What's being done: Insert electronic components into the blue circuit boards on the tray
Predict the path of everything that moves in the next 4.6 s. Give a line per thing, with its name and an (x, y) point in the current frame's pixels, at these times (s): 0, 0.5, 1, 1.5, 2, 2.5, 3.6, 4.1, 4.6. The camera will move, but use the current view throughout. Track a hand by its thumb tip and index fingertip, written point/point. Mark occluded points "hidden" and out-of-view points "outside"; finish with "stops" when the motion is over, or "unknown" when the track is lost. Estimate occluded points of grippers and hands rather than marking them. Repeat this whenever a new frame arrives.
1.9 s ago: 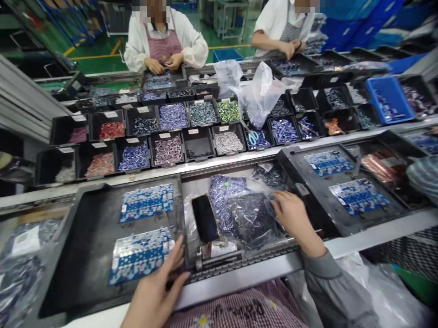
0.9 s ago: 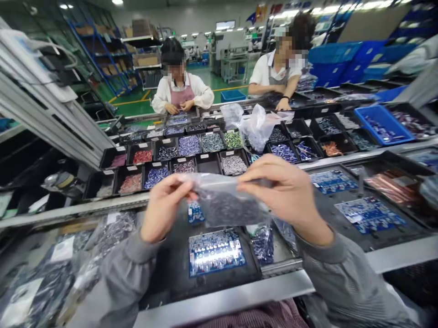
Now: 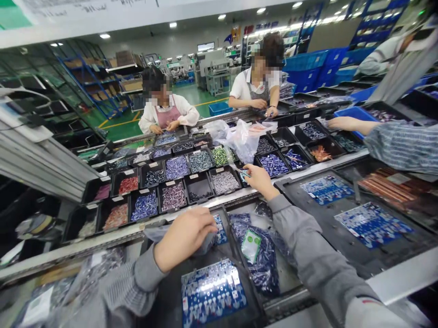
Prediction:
clear bag of black components: (188, 239) (191, 248) (178, 266) (190, 245) (223, 203) (205, 177) (187, 159) (303, 177) (302, 200)
teal-handled scissors: (244, 174) (230, 216) (199, 233) (257, 224) (259, 228) (262, 233) (262, 233) (262, 233) hidden
left hand: (218, 227)/(216, 232) (207, 216)/(210, 221) (199, 212)/(200, 217) (175, 238)/(168, 243) (225, 167)/(217, 184) (197, 172)/(195, 180) (188, 161)/(189, 164) (255, 214)/(260, 209) (271, 251)/(270, 235)
right hand: (247, 178)/(243, 171) (241, 225)/(229, 213) (202, 235)/(192, 234) (265, 233)/(261, 234) (219, 238)/(221, 202) (215, 195)/(221, 179) (212, 171)/(210, 159) (299, 198)/(305, 182) (315, 233)/(305, 209)

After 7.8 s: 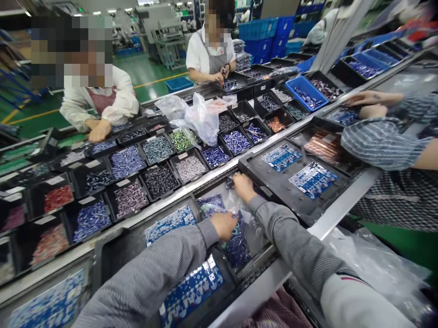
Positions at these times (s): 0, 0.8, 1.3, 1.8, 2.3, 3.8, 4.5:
small clear bag of dark capacitors: (233, 185) (228, 183) (153, 244) (155, 240) (154, 249) (101, 171) (77, 166)
teal-handled scissors: hidden (228, 230) (228, 230) (228, 229) (189, 221) (148, 181) hidden
left hand: (228, 242)/(237, 222) (208, 167)/(211, 170) (111, 249)/(125, 228) (172, 207)/(176, 209) (158, 213)/(160, 217) (80, 169)/(65, 172) (71, 169)/(75, 176)
right hand: (230, 187)/(232, 181) (233, 191)/(230, 167) (194, 209)/(192, 209) (236, 227)/(229, 225) (196, 218)/(182, 208) (94, 199)/(100, 187) (78, 170)/(92, 165)

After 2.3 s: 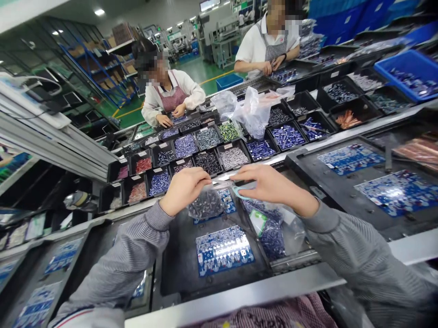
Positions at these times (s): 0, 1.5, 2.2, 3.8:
small clear bag of dark capacitors: (206, 203) (175, 144) (157, 142) (147, 131)
teal-handled scissors: (236, 189) (206, 154) hidden hidden
left hand: (211, 180)/(210, 184) (165, 141)/(157, 141) (153, 144)/(154, 149) (143, 139)/(143, 139)
right hand: (239, 191)/(229, 181) (169, 163)/(171, 157) (159, 144)/(166, 142) (161, 130)/(158, 126)

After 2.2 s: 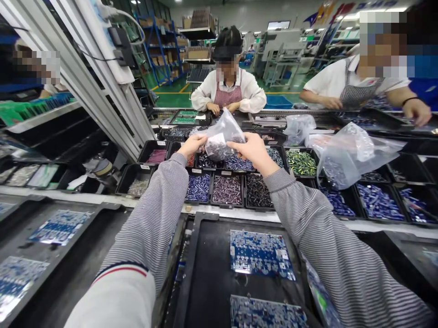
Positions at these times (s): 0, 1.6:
small clear bag of dark capacitors: (220, 138) (218, 122)
left hand: (210, 138)/(209, 144) (203, 129)/(202, 128)
right hand: (227, 144)/(232, 143) (243, 130)/(242, 122)

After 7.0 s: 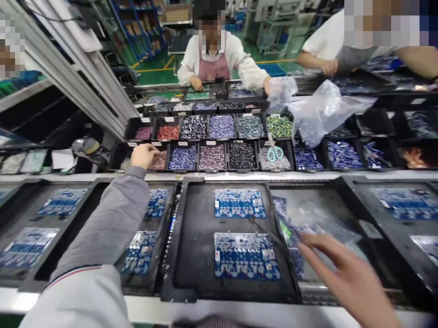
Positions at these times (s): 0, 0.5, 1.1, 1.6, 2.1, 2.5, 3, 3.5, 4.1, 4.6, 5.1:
handful of small orange components: (155, 151) (156, 148) (246, 240) (230, 234) (234, 231) (234, 233) (235, 182) (234, 188) hidden hidden hidden
handful of small blue capacitors: hidden hidden hidden hidden hidden hidden hidden hidden (188, 150) (185, 145) (236, 236)
left hand: (158, 152)/(158, 153) (158, 148)/(159, 147) (250, 238)/(250, 240) (236, 231)/(235, 237) (234, 235)/(236, 236) (236, 235)/(238, 237) (186, 170)/(188, 170) (189, 158)/(191, 150) (190, 156)/(190, 149) (183, 144)/(185, 141) (237, 231)/(242, 232)
right hand: (300, 254)/(302, 246) (284, 224)/(283, 218) (254, 241)/(248, 240) (249, 231)/(246, 236) (242, 233)/(239, 239) (241, 234)/(237, 232) (235, 185)/(234, 188) (234, 188)/(234, 192) (285, 216)/(283, 193) (293, 207)/(290, 196) (268, 244)/(257, 237)

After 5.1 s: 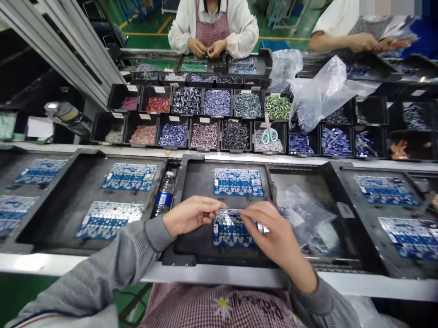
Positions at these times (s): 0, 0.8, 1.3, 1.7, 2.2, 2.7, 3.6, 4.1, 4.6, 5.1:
handful of small blue capacitors: (220, 210) (219, 226) (219, 229) (228, 234) (231, 237) (232, 235) (212, 221) (223, 226) (236, 224) (238, 228)
left hand: (222, 206)/(226, 207) (225, 223)/(223, 231) (224, 233)/(225, 237) (233, 236)/(238, 234) (236, 237)/(239, 239) (237, 240)/(238, 234) (217, 218)/(219, 220) (227, 230)/(233, 225) (244, 224)/(240, 231) (244, 232)/(243, 233)
right hand: (249, 218)/(240, 211) (233, 242)/(227, 245) (231, 245)/(223, 247) (247, 244)/(239, 244) (250, 245)/(241, 244) (250, 245)/(241, 245) (221, 237)/(215, 240) (233, 238)/(226, 233) (264, 243)/(257, 244) (265, 243)/(258, 244)

